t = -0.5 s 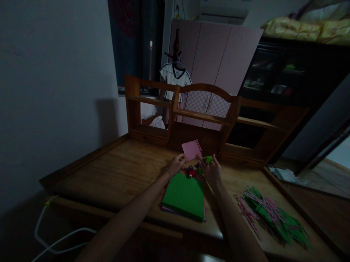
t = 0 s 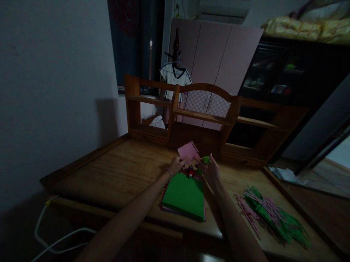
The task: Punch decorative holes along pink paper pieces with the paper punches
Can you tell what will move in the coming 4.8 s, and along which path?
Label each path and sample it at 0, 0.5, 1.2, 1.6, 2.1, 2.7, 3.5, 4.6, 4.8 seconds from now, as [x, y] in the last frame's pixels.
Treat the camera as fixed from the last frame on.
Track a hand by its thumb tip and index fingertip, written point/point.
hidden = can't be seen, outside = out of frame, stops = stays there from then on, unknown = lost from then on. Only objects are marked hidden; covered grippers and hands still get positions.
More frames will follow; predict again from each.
left hand: [189, 158]/[186, 165] [191, 158]/[190, 160] stops

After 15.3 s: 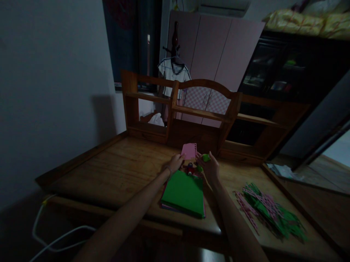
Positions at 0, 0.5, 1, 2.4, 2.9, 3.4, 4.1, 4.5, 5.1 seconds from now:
pink paper piece with punched edge: [189, 151] [189, 151] [189, 151] [190, 152] [189, 153] [187, 155] [190, 159] [190, 160] [193, 157]
green paper punch: [206, 157] [205, 158] [204, 158] [209, 161] [208, 162] [205, 162] [199, 164] [198, 164] [206, 161]
left hand: [186, 154]/[185, 162] [186, 154]/[185, 162] [186, 154]/[185, 162] [188, 155]/[185, 163] [180, 150]/[188, 157] [194, 161]/[193, 160] stops
right hand: [210, 153]/[204, 157] [209, 153]/[203, 157] [207, 153]/[202, 156] [202, 157]/[201, 157] [199, 159]/[198, 160] [197, 160]/[195, 161] [194, 162]/[193, 162] [194, 162]/[193, 163] [200, 157]/[199, 157]

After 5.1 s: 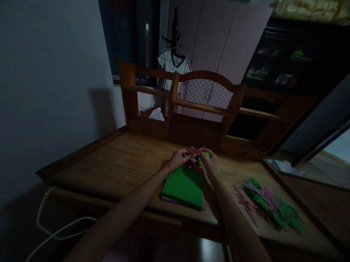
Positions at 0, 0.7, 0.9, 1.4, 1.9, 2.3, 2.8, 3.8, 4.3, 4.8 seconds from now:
left hand: [192, 156]/[192, 155] [187, 149]/[188, 147] [188, 150]/[186, 145] [191, 153]/[190, 152] stops

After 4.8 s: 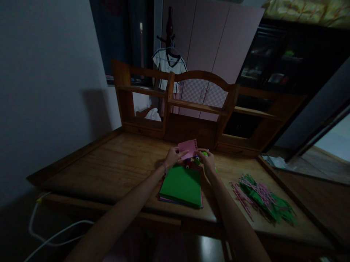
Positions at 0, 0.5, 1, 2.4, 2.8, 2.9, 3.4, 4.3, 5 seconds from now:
pink paper piece with punched edge: [188, 148] [188, 149] [187, 148] [187, 148] [188, 148] [187, 148] [188, 148] [187, 164] [185, 164]

